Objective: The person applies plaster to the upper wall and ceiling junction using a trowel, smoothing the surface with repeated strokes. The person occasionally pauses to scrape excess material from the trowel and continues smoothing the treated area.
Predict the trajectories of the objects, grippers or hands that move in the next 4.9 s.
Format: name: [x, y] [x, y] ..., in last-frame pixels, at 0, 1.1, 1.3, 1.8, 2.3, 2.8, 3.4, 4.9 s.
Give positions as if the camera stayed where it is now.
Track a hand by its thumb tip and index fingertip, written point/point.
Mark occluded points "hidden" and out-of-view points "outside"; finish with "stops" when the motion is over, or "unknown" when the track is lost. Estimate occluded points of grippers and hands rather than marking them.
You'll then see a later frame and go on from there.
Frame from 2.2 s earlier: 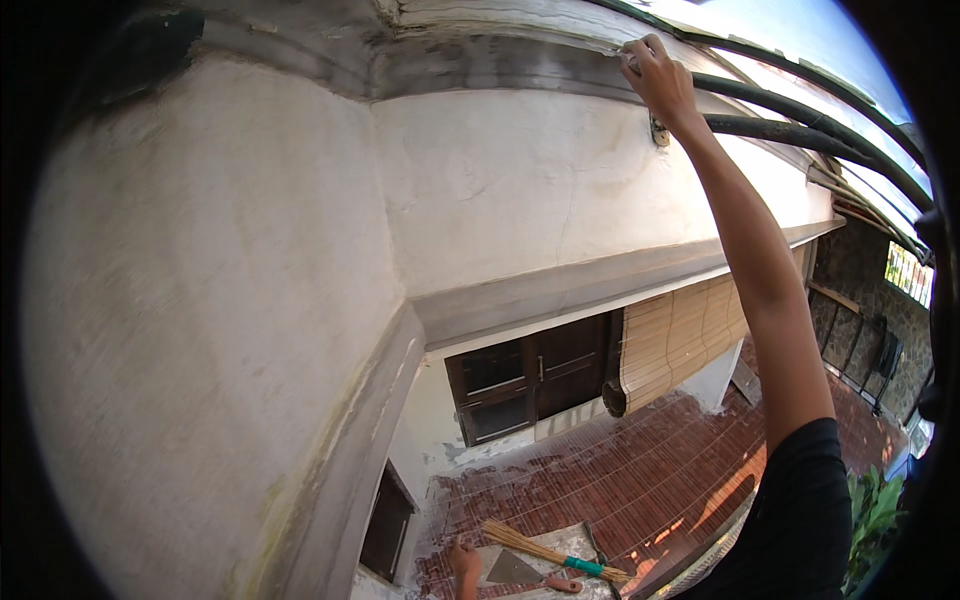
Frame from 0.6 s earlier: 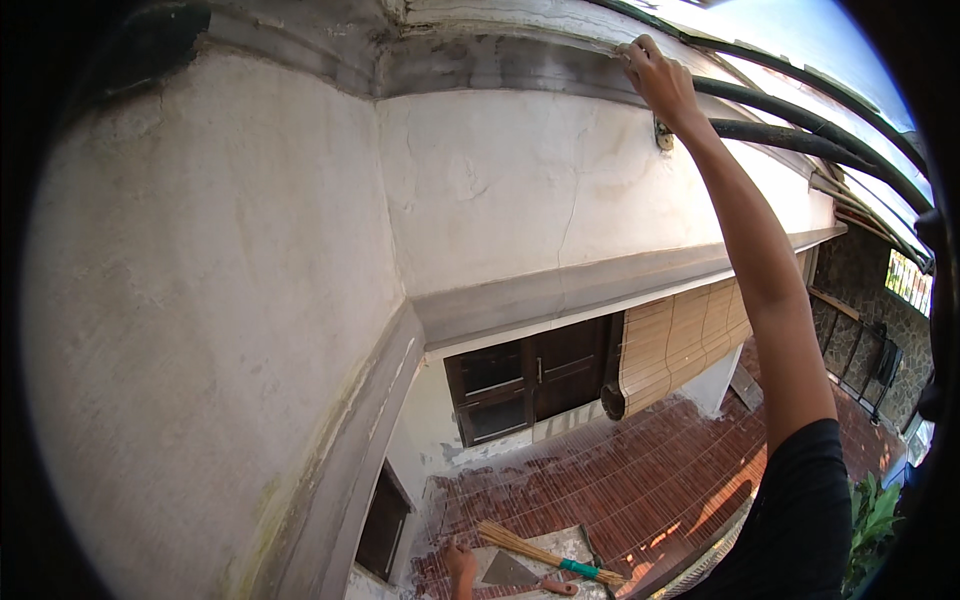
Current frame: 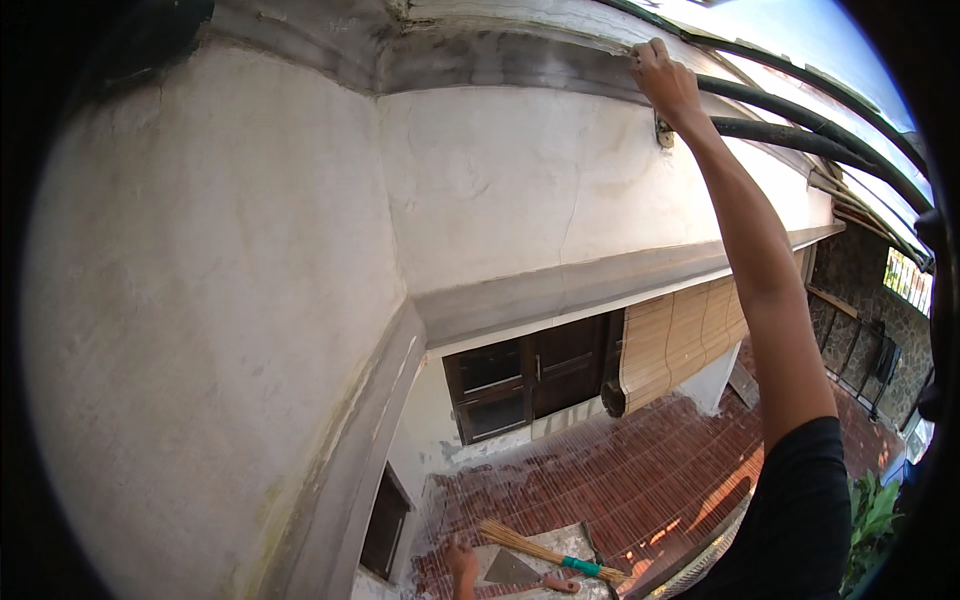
small gray-brown sanding block: [636, 55] [644, 57] [635, 62] [637, 101] [639, 101] [626, 96] [625, 93] [585, 61]
right hand: [637, 62]/[642, 56] [642, 65]/[645, 55] [626, 57]/[632, 52] [622, 50]/[626, 58] [625, 53]/[633, 65] [625, 51]/[631, 63] [621, 49]/[632, 61] [576, 66]/[600, 44]

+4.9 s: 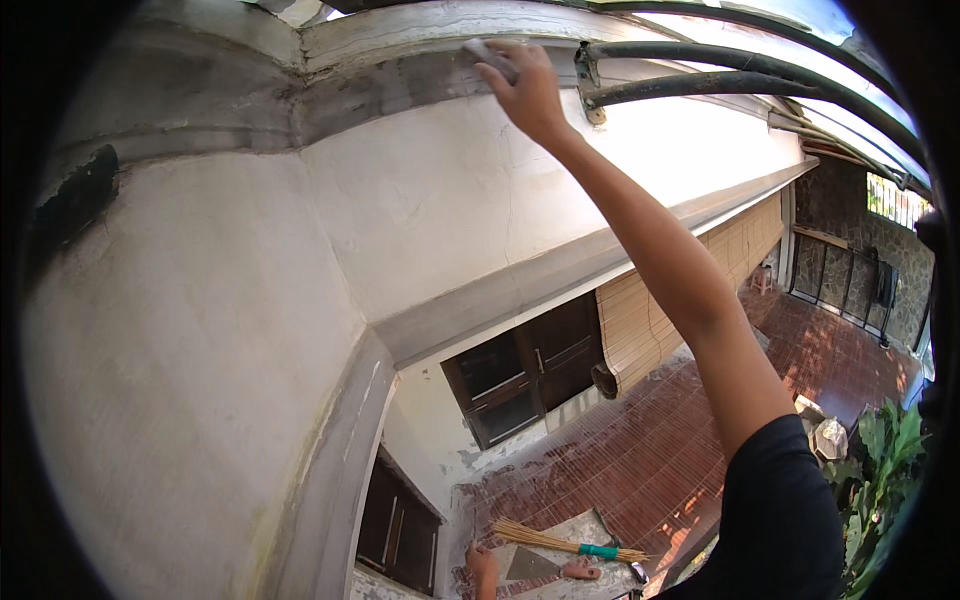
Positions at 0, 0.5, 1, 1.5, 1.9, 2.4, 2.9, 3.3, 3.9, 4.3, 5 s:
small gray-brown sanding block: [492, 60] [544, 60] [529, 64] [528, 60] [525, 58] [559, 59] [574, 41] [555, 35] [585, 44] [524, 39] [507, 35]
right hand: [483, 68]/[503, 39] [547, 44]/[554, 42] [523, 71]/[540, 52] [516, 63]/[531, 34] [503, 70]/[520, 41] [542, 63]/[567, 60] [546, 47]/[573, 44] [543, 40]/[571, 39] [561, 46]/[590, 46] [542, 54]/[545, 34] [519, 58]/[513, 34]

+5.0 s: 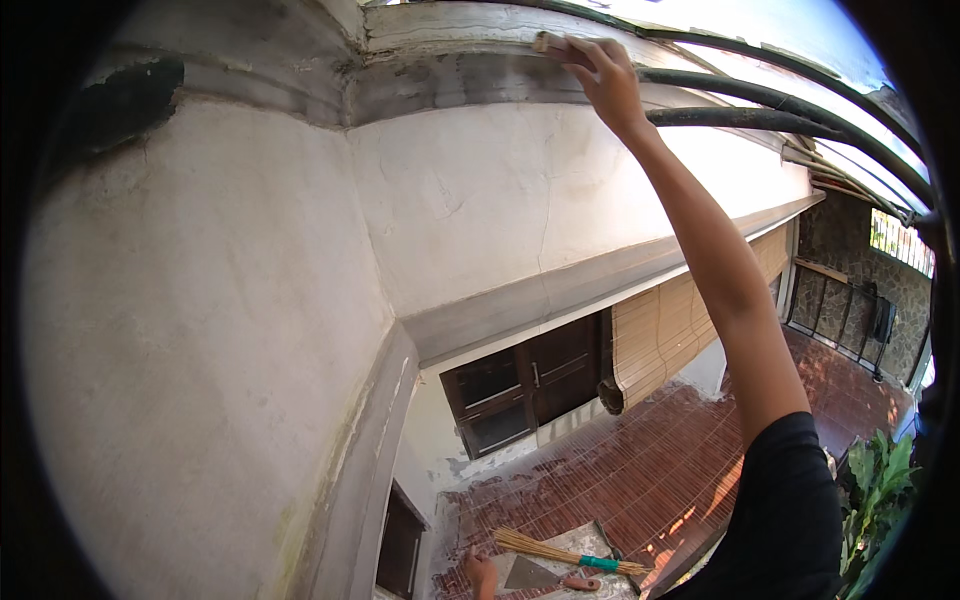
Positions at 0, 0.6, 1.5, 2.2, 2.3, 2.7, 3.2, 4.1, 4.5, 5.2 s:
small gray-brown sanding block: [559, 48] [612, 56] [622, 94] [592, 47] [606, 42] [571, 46] [625, 55] [630, 40] [628, 42] [623, 47]
right hand: [567, 72]/[565, 47] [600, 55]/[622, 51] [612, 97]/[630, 84] [580, 51]/[590, 36] [595, 49]/[610, 39] [590, 52]/[602, 39] [614, 56]/[620, 44] [620, 42]/[629, 42] [613, 53]/[623, 55] [609, 52]/[620, 47]

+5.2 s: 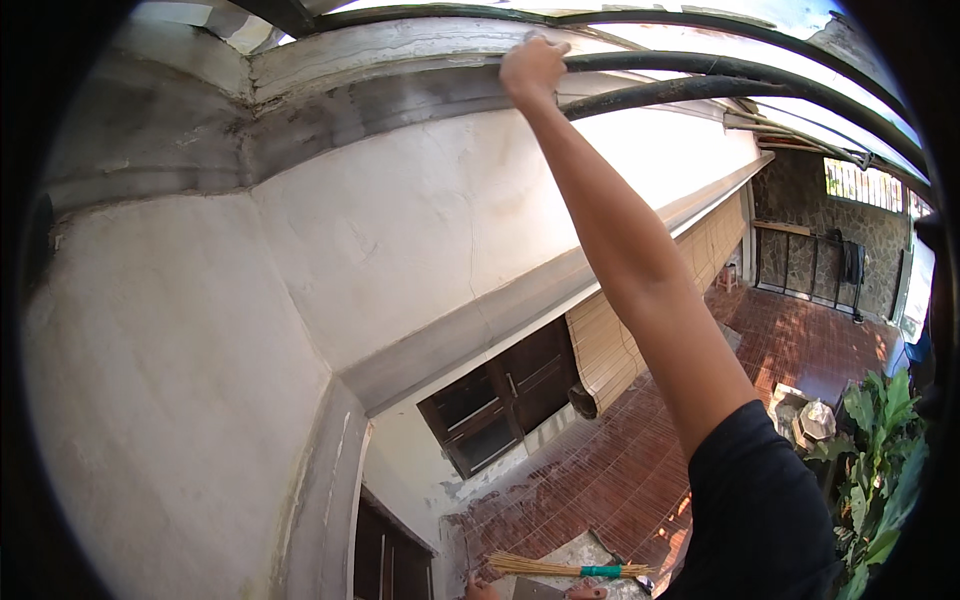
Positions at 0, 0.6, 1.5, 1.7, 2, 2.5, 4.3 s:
small gray-brown sanding block: [534, 40] [547, 28] [538, 25] [542, 23] [539, 23] [518, 39] [497, 29]
right hand: [519, 49]/[531, 42] [556, 40]/[554, 28] [545, 42]/[541, 27] [538, 36]/[535, 17] [539, 52]/[524, 23] [519, 48]/[507, 18] [520, 39]/[517, 37]

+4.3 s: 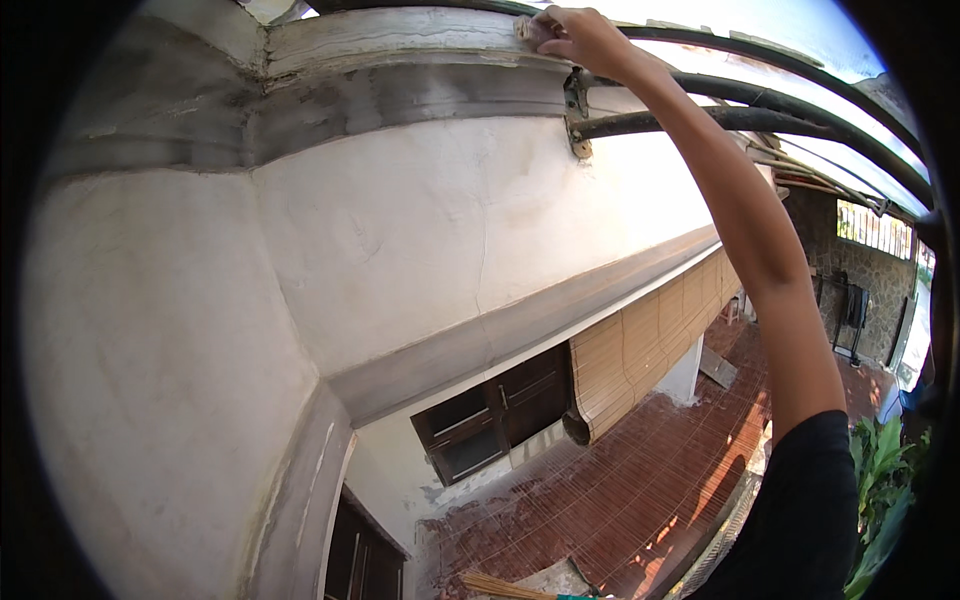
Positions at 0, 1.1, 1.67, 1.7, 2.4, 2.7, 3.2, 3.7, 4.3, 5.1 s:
small gray-brown sanding block: [534, 31] [522, 93] [586, 562] [587, 562] [571, 554] [568, 556] stops
right hand: [557, 45]/[554, 43] [525, 122]/[531, 96] [583, 562]/[588, 544] [586, 562]/[592, 545] [561, 555]/[580, 542] [561, 556]/[579, 553] [555, 556]/[574, 554] [558, 554]/[567, 550] stops

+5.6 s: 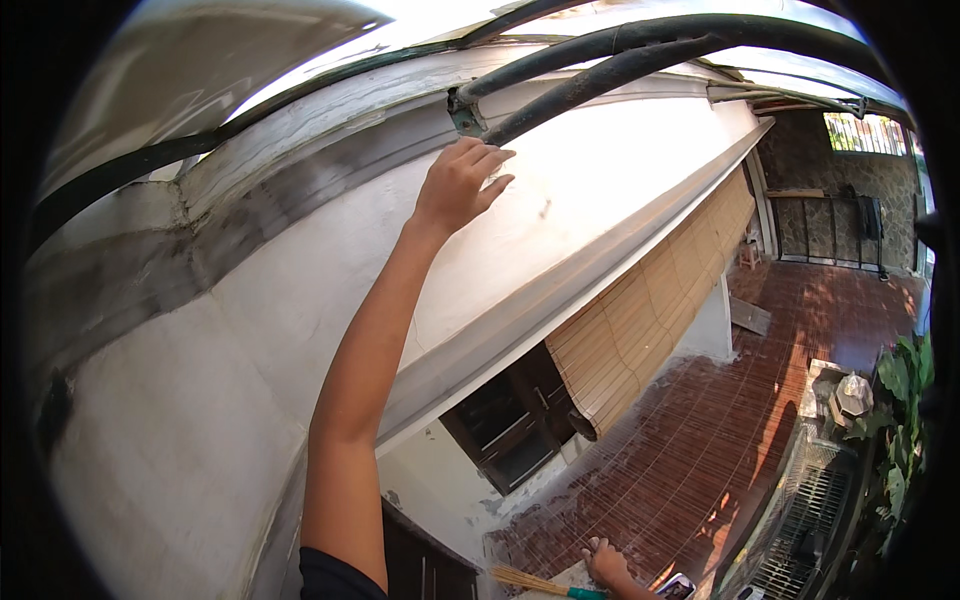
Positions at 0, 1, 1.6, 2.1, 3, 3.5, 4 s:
small gray-brown sanding block: [590, 550] [594, 550] [435, 94] [277, 136] [364, 86] [394, 106] [387, 99]
left hand: [508, 176]/[510, 159] [496, 593]/[486, 589] [489, 593]/[480, 587] [492, 578]/[485, 573] [487, 572]/[481, 567] stops
right hand: [581, 553]/[600, 547] [585, 551]/[608, 543] [436, 104]/[448, 76] [296, 122]/[293, 107] [355, 97]/[362, 71] [380, 103]/[396, 76] [380, 111]/[395, 84]

